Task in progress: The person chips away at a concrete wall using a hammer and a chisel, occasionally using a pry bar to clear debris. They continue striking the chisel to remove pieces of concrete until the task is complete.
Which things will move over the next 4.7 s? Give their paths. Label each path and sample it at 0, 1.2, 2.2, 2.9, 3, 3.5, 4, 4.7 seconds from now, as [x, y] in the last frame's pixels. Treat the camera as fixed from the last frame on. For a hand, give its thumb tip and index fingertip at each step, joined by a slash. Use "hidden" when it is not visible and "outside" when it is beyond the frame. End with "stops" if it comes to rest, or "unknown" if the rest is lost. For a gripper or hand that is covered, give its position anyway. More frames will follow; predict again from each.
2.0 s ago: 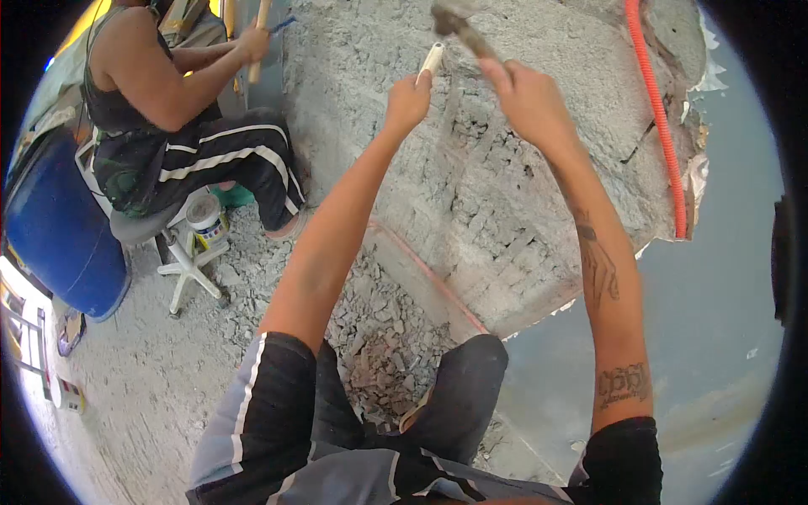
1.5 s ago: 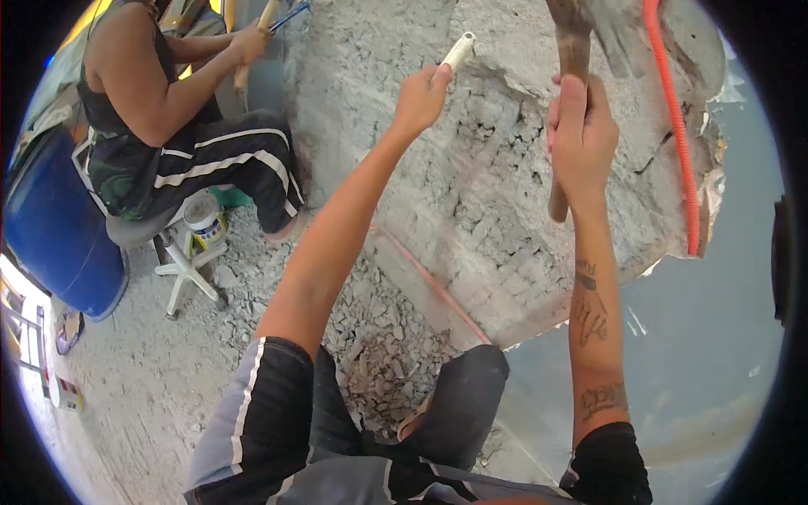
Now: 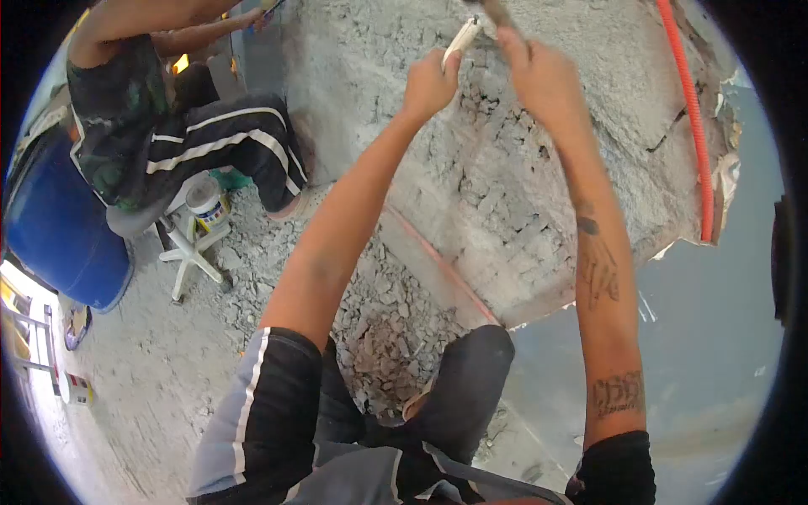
wooden-handled claw hammer: [505, 25] [515, 40] [509, 123] [554, 70] [544, 40] [543, 57] [455, 275] [474, 238]
white-handled chisel: [458, 44] [453, 45] [441, 88] [443, 61] [445, 56] [415, 111] [377, 205] [381, 205]
left hand: [459, 51]/[448, 62] [445, 53]/[444, 67] [436, 90]/[428, 117] [446, 68]/[436, 80] [448, 61]/[438, 76] [416, 118]/[410, 134] [384, 205]/[389, 219] [385, 202]/[392, 215]
right hand: [503, 33]/[522, 51] [502, 49]/[516, 61] [502, 116]/[505, 137] [545, 82]/[530, 96] [533, 48]/[530, 60] [526, 56]/[532, 71] [461, 232]/[457, 245] [472, 243]/[462, 248]

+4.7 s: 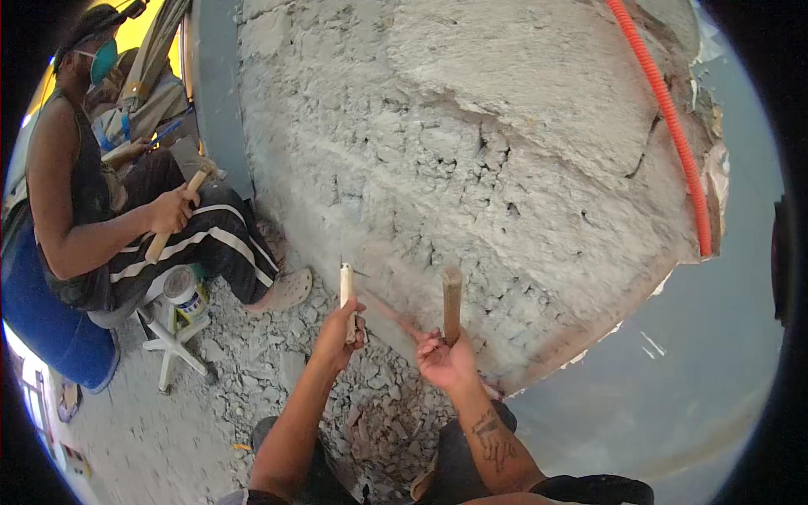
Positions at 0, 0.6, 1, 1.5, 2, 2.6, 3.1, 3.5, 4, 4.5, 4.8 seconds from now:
wooden-handled claw hammer: [452, 316] [453, 320] [449, 324] [425, 346] [593, 367] [749, 315] hidden hidden [737, 289] hidden [633, 293]
white-handled chisel: [347, 297] [343, 295] [350, 296] [363, 299] [529, 237] [604, 178] [606, 179] [607, 180] [596, 169] [608, 178] [586, 183]
left hand: [351, 294]/[361, 305] [348, 291]/[358, 304] [353, 292]/[363, 307] [361, 294]/[371, 308] [521, 258]/[502, 246] [601, 198]/[576, 179] [600, 201]/[576, 176] [601, 198]/[570, 189] [591, 193]/[564, 169] [594, 201]/[580, 170] [579, 202]/[557, 180]
right hand: [451, 321]/[440, 330] [450, 322]/[436, 329] [455, 321]/[438, 326] [432, 320]/[419, 329] [586, 390]/[564, 380] [733, 329]/[718, 298] [753, 311]/[728, 289] [743, 316]/[719, 297] [735, 305]/[702, 305] [758, 297]/[728, 301] [644, 292]/[628, 309]

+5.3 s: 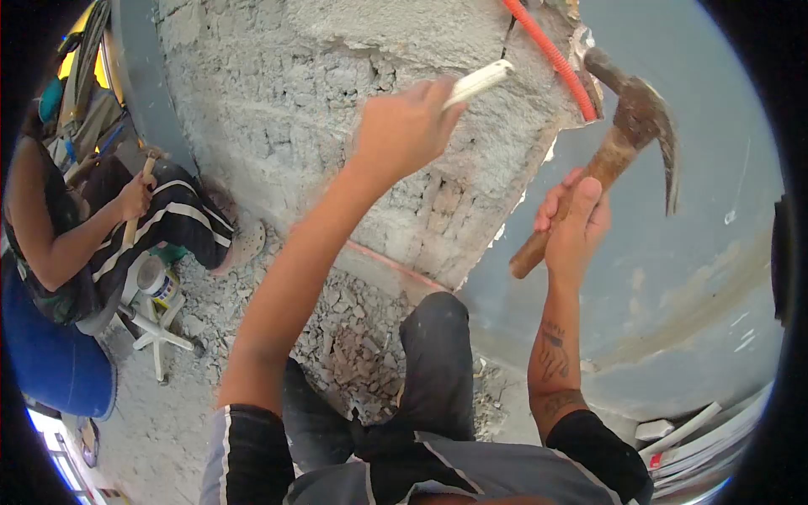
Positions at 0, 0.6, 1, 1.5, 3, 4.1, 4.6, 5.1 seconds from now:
wooden-handled claw hammer: [603, 167] [663, 222] [615, 193] [503, 192] [650, 195] [576, 159] [621, 184] [650, 206]
white-handled chisel: [475, 83] [480, 83] [482, 85] [436, 77] [483, 77] stops
left hand: [458, 103]/[446, 83] [468, 105]/[456, 85] [473, 107]/[458, 88] [436, 95]/[417, 90] [480, 101]/[462, 83] [479, 104]/[460, 92] stops
right hand: [594, 174]/[565, 181] [641, 191]/[610, 188] [598, 170]/[566, 177] [518, 187]/[488, 205] [634, 174]/[595, 160] [599, 149]/[555, 163] [636, 176]/[582, 164] [647, 202]/[590, 176]

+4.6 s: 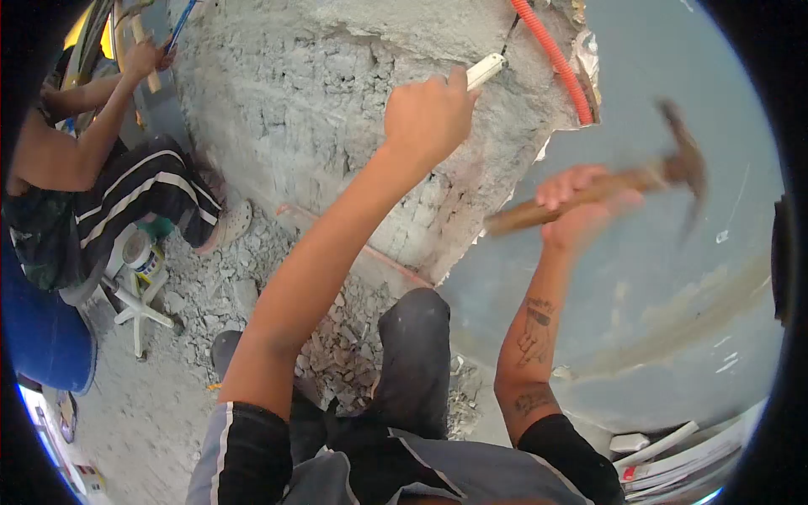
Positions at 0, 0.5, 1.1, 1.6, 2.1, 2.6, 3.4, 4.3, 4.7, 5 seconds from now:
wooden-handled claw hammer: [612, 189] [640, 215] [516, 155] [502, 199] [379, 266] [412, 241] [381, 219] [390, 222] [407, 220] [412, 211]
white-handled chisel: [481, 72] [480, 73] [465, 73] [307, 222] [270, 266] [214, 339] [237, 411] [236, 428] stops
left hand: [473, 93]/[456, 82] [473, 92]/[453, 82] [450, 87]/[438, 63] [305, 234]/[294, 222] [266, 283]/[256, 279] [225, 348]/[220, 356] [249, 417]/[241, 417] [247, 434]/[244, 430] stops
right hand: [629, 183]/[574, 166] [638, 210]/[581, 179] [537, 139]/[505, 164] [500, 197]/[478, 226] [377, 242]/[378, 251] [406, 244]/[402, 250] [376, 228]/[374, 234] [382, 231]/[384, 239] [393, 229]/[395, 238] [396, 220]/[400, 231]

